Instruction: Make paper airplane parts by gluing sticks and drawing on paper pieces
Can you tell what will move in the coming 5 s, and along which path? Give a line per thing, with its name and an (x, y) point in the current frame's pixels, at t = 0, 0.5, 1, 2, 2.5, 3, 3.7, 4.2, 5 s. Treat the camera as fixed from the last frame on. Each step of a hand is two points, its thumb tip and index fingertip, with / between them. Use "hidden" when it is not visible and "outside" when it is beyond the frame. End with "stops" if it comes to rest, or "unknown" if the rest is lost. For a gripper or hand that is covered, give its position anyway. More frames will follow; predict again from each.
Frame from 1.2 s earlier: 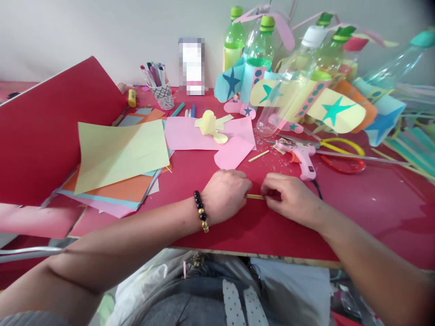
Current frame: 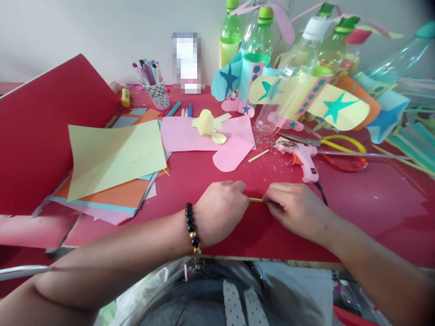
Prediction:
left hand: (237, 204)/(236, 212) (240, 209)/(240, 212) (249, 221)/(251, 200) (247, 222)/(250, 201) (244, 225)/(247, 203) (246, 223)/(246, 202) (244, 219)/(249, 200) (243, 222)/(249, 203) (248, 226)/(252, 205)
right hand: (270, 200)/(268, 207) (273, 210)/(264, 208) (274, 218)/(263, 203) (261, 225)/(257, 201) (261, 226)/(257, 202) (259, 227)/(257, 202) (260, 228)/(258, 202) (259, 229)/(257, 204) (260, 231)/(257, 207)

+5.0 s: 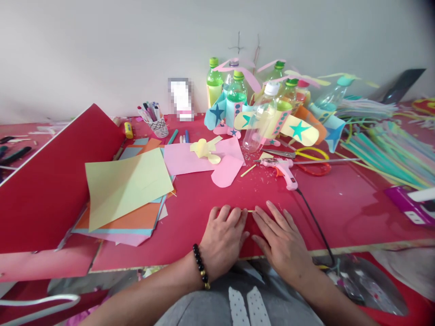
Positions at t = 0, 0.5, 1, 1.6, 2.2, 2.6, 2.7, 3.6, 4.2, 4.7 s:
thin yellow rolled paper stick: (250, 211) (251, 213) (252, 213) (253, 213) (252, 214) (252, 214) (252, 214) (253, 214) (247, 208) (223, 177)
left hand: (247, 231)/(248, 213) (246, 232)/(248, 217) (249, 233)/(250, 214) (249, 233)/(250, 212) (249, 233)/(249, 212) (249, 232)/(249, 213) (249, 233)/(249, 213) (248, 232)/(248, 213) (244, 211)/(245, 200) (224, 180)/(224, 181)
right hand: (256, 234)/(252, 214) (258, 238)/(252, 218) (259, 240)/(253, 219) (287, 225)/(284, 234) (284, 227)/(284, 233) (287, 226)/(287, 231) (292, 227)/(291, 232) (264, 215)/(256, 211) (260, 207)/(258, 213) (225, 177)/(228, 182)

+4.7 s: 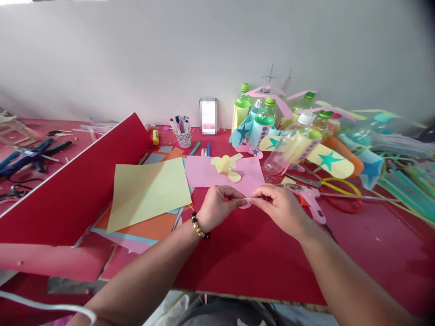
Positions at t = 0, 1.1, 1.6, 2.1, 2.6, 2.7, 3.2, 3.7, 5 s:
thin yellow rolled paper stick: (248, 198) (248, 198) (246, 195) (250, 206) (246, 215) (246, 215) (241, 205) stops
pink hot glue gun: (309, 198) (309, 198) (309, 198) (309, 198) (309, 198) (309, 198) (309, 198) (308, 197) (294, 215)
left hand: (249, 202)/(248, 203) (243, 195)/(243, 202) (241, 194)/(239, 200) (250, 208)/(248, 210) (252, 211)/(248, 216) (252, 211)/(248, 216) (248, 201)/(243, 206) (248, 202)/(243, 206) (245, 199)/(242, 202)
right hand: (250, 199)/(253, 205) (253, 199)/(255, 203) (255, 193)/(254, 200) (250, 200)/(258, 212) (249, 206)/(253, 213) (250, 206)/(253, 212) (266, 194)/(263, 196) (315, 207)/(320, 204) (285, 233)/(288, 216)

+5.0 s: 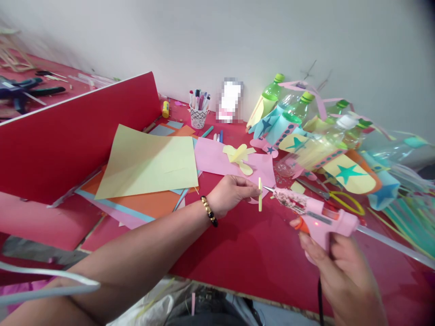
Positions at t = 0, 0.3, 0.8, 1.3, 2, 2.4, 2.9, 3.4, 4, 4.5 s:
pink hot glue gun: (318, 218) (317, 213) (316, 213) (316, 214) (315, 211) (315, 213) (313, 219) (313, 229) (317, 225) (304, 222)
right hand: (303, 236)/(305, 219) (304, 236)/(305, 217) (303, 235)/(304, 217) (304, 236)/(304, 219) (303, 233)/(305, 214) (304, 234)/(304, 218) (305, 242)/(307, 224) (306, 253)/(304, 235) (315, 244)/(315, 243) (311, 233)/(305, 225)

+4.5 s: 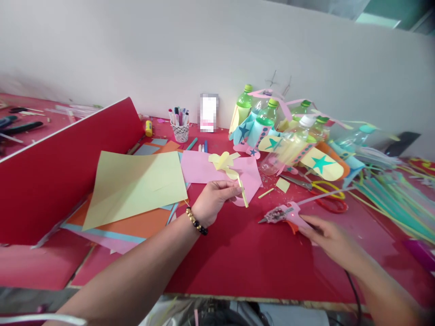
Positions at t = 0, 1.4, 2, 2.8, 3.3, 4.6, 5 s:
pink hot glue gun: (291, 216) (299, 211) stops
left hand: (246, 189)/(242, 191) (250, 193)/(247, 194) (252, 196)/(247, 196) (250, 194)/(248, 194) (250, 193)/(250, 191) (247, 188)/(244, 197) (255, 198)/(251, 195)
right hand: (297, 225)/(293, 218) (258, 203)/(255, 209) (257, 202)/(258, 214) (255, 203)/(258, 216) (253, 203)/(258, 218) (248, 204)/(254, 221) (249, 205)/(247, 219)

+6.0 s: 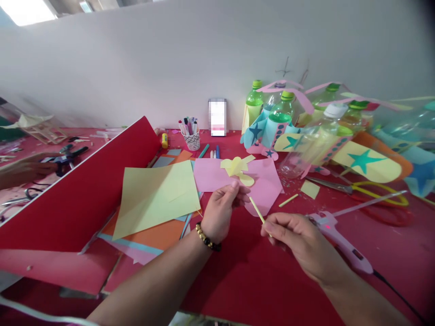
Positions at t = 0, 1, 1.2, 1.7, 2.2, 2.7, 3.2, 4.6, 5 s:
thin yellow rolled paper stick: (258, 212) (262, 209) (264, 207) (266, 204) (304, 198) (280, 195) stops
left hand: (240, 183)/(250, 193) (247, 188)/(249, 201) (248, 190)/(250, 194) (256, 196)/(253, 210) (256, 196)/(256, 210) (265, 204)/(261, 213) (291, 238)/(282, 242) outside/(296, 305) (306, 318)/(283, 302)
right hand: (264, 222)/(264, 238) (266, 218)/(271, 235) (269, 215)/(269, 231) (273, 215)/(274, 231) (324, 198)/(313, 197) (306, 241)/(297, 247) (323, 285)/(315, 273) (302, 294)/(296, 269) (304, 300)/(289, 269)

